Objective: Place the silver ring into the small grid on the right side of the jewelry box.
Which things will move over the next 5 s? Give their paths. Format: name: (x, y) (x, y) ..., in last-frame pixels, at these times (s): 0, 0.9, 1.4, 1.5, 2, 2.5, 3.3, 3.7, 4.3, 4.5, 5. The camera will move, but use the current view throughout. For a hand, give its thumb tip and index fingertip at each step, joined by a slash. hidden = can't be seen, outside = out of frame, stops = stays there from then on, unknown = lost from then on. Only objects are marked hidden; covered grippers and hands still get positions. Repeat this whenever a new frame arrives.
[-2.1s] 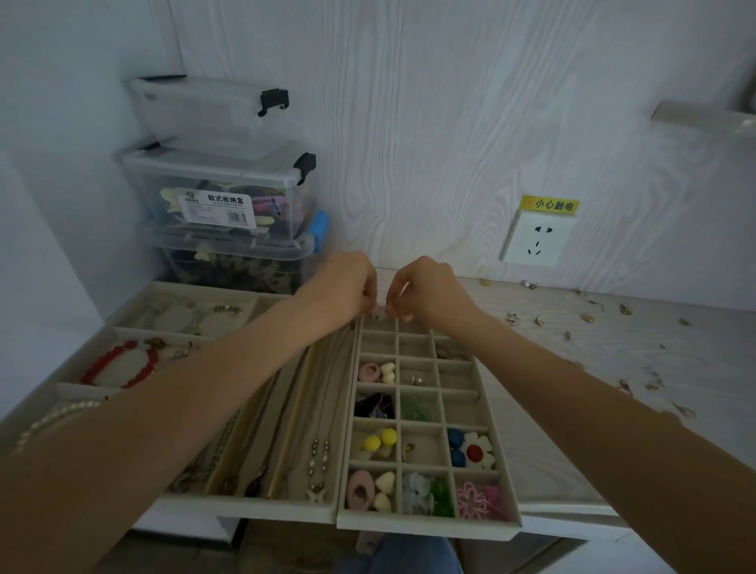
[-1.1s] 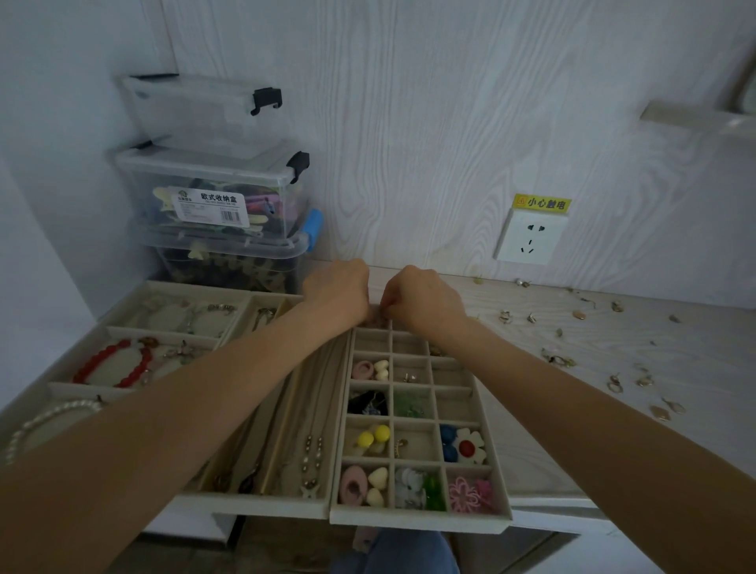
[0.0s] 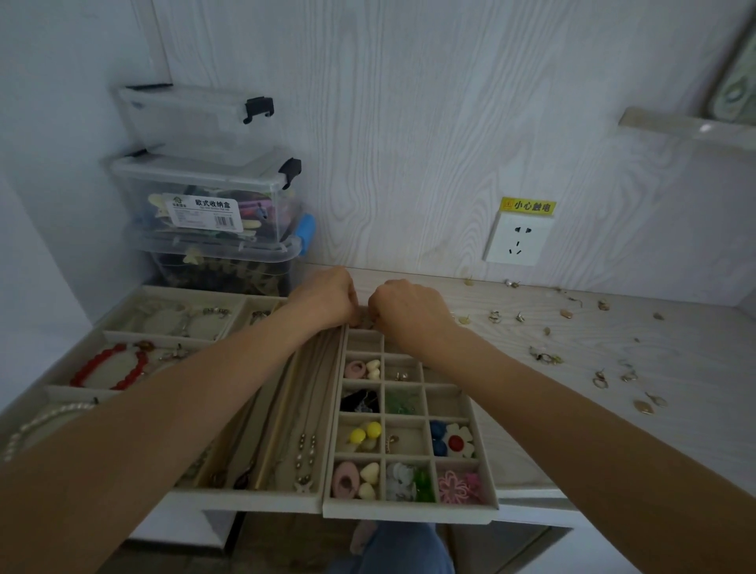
ornate silver ring: (628, 375) (628, 375) (628, 375) (629, 374) (631, 370) (633, 366) (613, 344) (537, 343) (506, 335) (507, 331) (519, 337)
silver ring with ornament: (547, 357) (547, 357) (547, 357) (547, 357) (547, 357) (547, 357) (544, 311) (505, 302) (466, 298) (472, 298) (489, 307)
left hand: (361, 316)/(355, 311) (361, 321)/(355, 312) (389, 301)/(387, 296) (420, 300)/(418, 295) (541, 338)/(561, 336) (534, 343)/(534, 341) (552, 295)/(556, 302) (502, 289)/(507, 294) (462, 282)/(475, 290) (470, 288)/(477, 294) (494, 307)/(502, 305)
right hand: (383, 307)/(375, 306) (373, 309)/(375, 303) (431, 306)/(413, 299) (471, 311)/(449, 305) (647, 371)/(627, 347) (637, 361)/(627, 358) (599, 332)/(588, 331) (526, 317)/(507, 327) (490, 314)/(478, 322) (496, 314)/(479, 320) (506, 318)/(501, 320)

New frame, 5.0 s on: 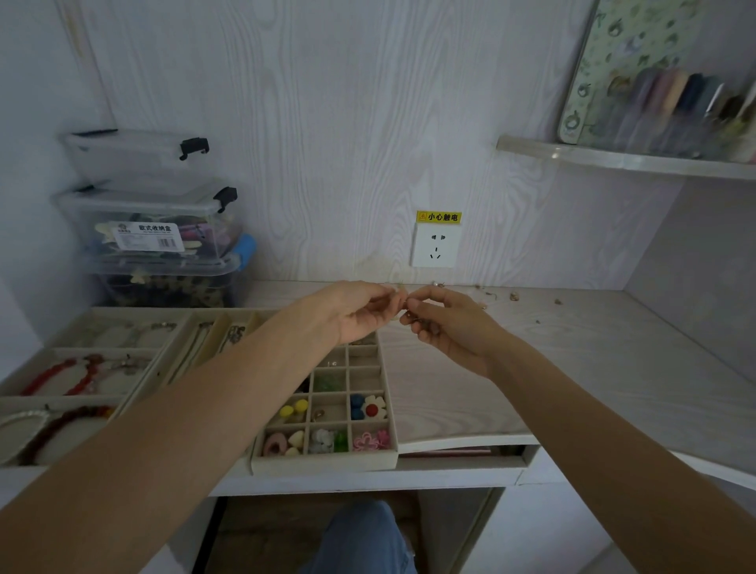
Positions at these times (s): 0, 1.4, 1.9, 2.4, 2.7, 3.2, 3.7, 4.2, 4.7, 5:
ornate silver ring: (412, 316) (377, 359) hidden hidden hidden hidden (402, 356) (386, 345) (388, 338) (405, 344)
silver ring with ornament: (391, 296) (348, 326) (340, 351) hidden hidden hidden hidden (359, 330) (374, 329) (393, 327)
left hand: (397, 296)/(406, 295) (346, 319)/(349, 307) (354, 351)/(354, 343) (363, 376)/(359, 364) (358, 368)/(356, 363) (355, 352)/(365, 356) (346, 375)/(379, 374) (364, 329)/(377, 327) (385, 326)/(383, 322) (406, 318)/(402, 317)
right hand: (405, 304)/(400, 305) (353, 334)/(351, 335) (372, 360)/(371, 365) (376, 373)/(380, 372) (381, 370)/(380, 369) (373, 363)/(378, 363) (394, 329)/(377, 353) (394, 349)/(370, 337) (393, 344)/(367, 326) (409, 347)/(387, 333)

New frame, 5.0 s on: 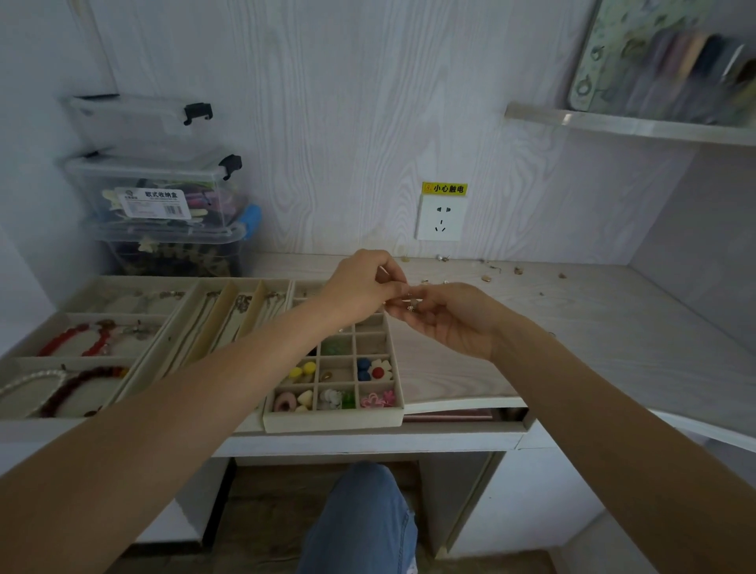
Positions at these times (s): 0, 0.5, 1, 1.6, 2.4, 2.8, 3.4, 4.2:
ornate silver ring: (411, 305) (432, 309) (401, 304) (422, 305) (465, 297) (437, 299) (389, 305) hidden
silver ring with ornament: (398, 291) (410, 289) (389, 297) (407, 295) (432, 294) (422, 295) (375, 305) hidden
left hand: (411, 284)/(407, 283) (411, 275)/(415, 282) (389, 295)/(400, 293) (404, 301)/(408, 293) (425, 303)/(438, 295) (429, 295)/(430, 298) (386, 313)/(383, 310) (371, 327)/(358, 319)
right hand: (414, 312)/(393, 298) (425, 302)/(415, 302) (406, 308)/(397, 308) (417, 299)/(409, 307) (456, 287)/(449, 293) (432, 293)/(423, 299) (383, 296)/(375, 302) (382, 329)/(382, 331)

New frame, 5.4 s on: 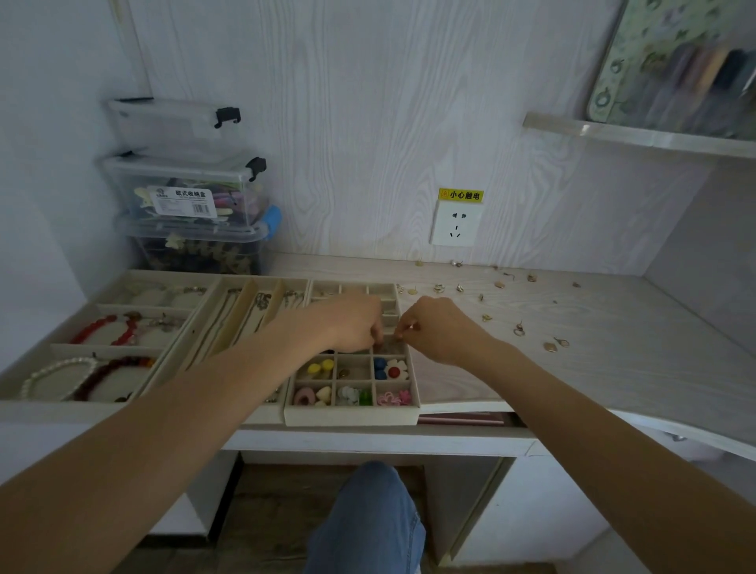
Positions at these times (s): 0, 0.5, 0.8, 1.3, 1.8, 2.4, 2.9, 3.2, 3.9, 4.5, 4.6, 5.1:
ornate silver ring: (412, 327) (416, 316) (410, 313) (395, 306) (362, 272) (383, 274) (377, 288) (375, 291) (381, 289) (383, 291) (382, 288) (378, 296)
silver ring with ornament: hidden (368, 305) (354, 319) (357, 310) (342, 271) (318, 254) (313, 251) (313, 252) (318, 246) (323, 245) stops
left hand: (374, 333)/(387, 337) (383, 319)/(396, 321) (359, 316)/(387, 315) (350, 317)/(368, 306) (340, 264)/(348, 269) (314, 252)/(324, 255) (313, 253)/(324, 252) (315, 253)/(324, 252) (321, 246)/(330, 248) (323, 246)/(334, 244) stops
right hand: (399, 328)/(395, 335) (423, 323)/(397, 312) (414, 315)/(395, 308) (400, 308)/(388, 303) (367, 270)/(360, 268) (388, 278)/(382, 273) (381, 285)/(377, 292) (390, 284)/(385, 294) (389, 273)/(384, 281) (399, 280)/(390, 288) (399, 277)/(394, 284) (386, 285)/(381, 293)

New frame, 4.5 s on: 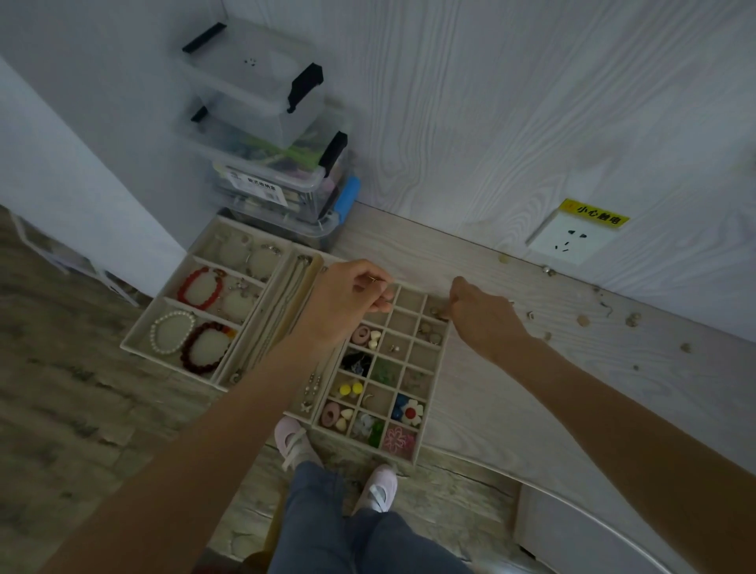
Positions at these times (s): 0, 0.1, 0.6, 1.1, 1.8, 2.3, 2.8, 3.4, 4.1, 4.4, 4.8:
silver ring with ornament: (380, 282) (380, 282) (383, 284) (383, 282) (380, 283) (393, 288) (412, 301) (415, 296) (408, 295) stops
left hand: (380, 284)/(392, 283) (380, 285)/(393, 284) (383, 287)/(394, 288) (385, 285)/(397, 287) (382, 286)/(394, 286) (382, 290)/(374, 281) (405, 295)/(412, 294) (412, 302)/(410, 300) (403, 299)/(409, 291) (400, 296)/(412, 288) (394, 306)/(409, 293)
right hand: (459, 309)/(448, 306) (459, 307)/(452, 308) (445, 302)/(439, 304) (445, 294)/(445, 297) (452, 299)/(443, 295) (405, 284)/(393, 285) (418, 307)/(415, 300) (417, 301)/(416, 299) (431, 296)/(426, 297) (430, 293)/(426, 297) (420, 296)/(430, 282)

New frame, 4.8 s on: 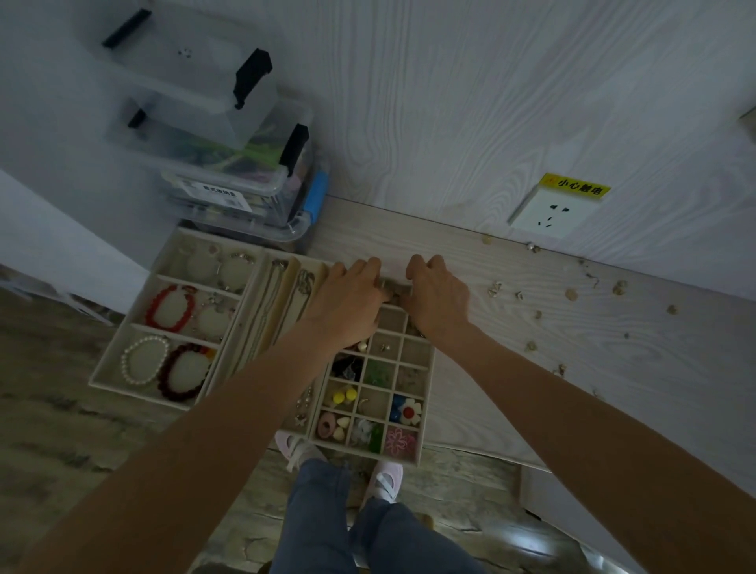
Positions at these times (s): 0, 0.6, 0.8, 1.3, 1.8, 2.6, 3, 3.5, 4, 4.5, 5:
ring with dark band: (486, 239) (486, 239) (486, 239) (486, 239) (490, 255) (499, 283) (435, 278) (363, 286) (352, 292) (362, 312) (362, 314)
ring with round golden top: (572, 293) (572, 293) (572, 293) (572, 293) (567, 288) (559, 279) (468, 301) (376, 313) hidden hidden hidden
left hand: (380, 305)/(394, 287) (378, 306)/(388, 284) (383, 304)/(396, 281) (485, 273)/(487, 259) (494, 269)/(502, 244) (503, 271)/(505, 272) (440, 277)/(441, 279) (352, 290)/(361, 287) (346, 292)/(350, 286) (364, 307)/(363, 308) (364, 313)/(365, 313)
right hand: (405, 289)/(414, 273) (407, 283)/(411, 278) (399, 285)/(407, 277) (522, 283)/(518, 267) (574, 301)/(564, 292) (542, 276)/(542, 284) (444, 281)/(438, 285) (366, 292)/(357, 296) (379, 290)/(367, 302) (394, 328)/(396, 297) (395, 326)/(398, 298)

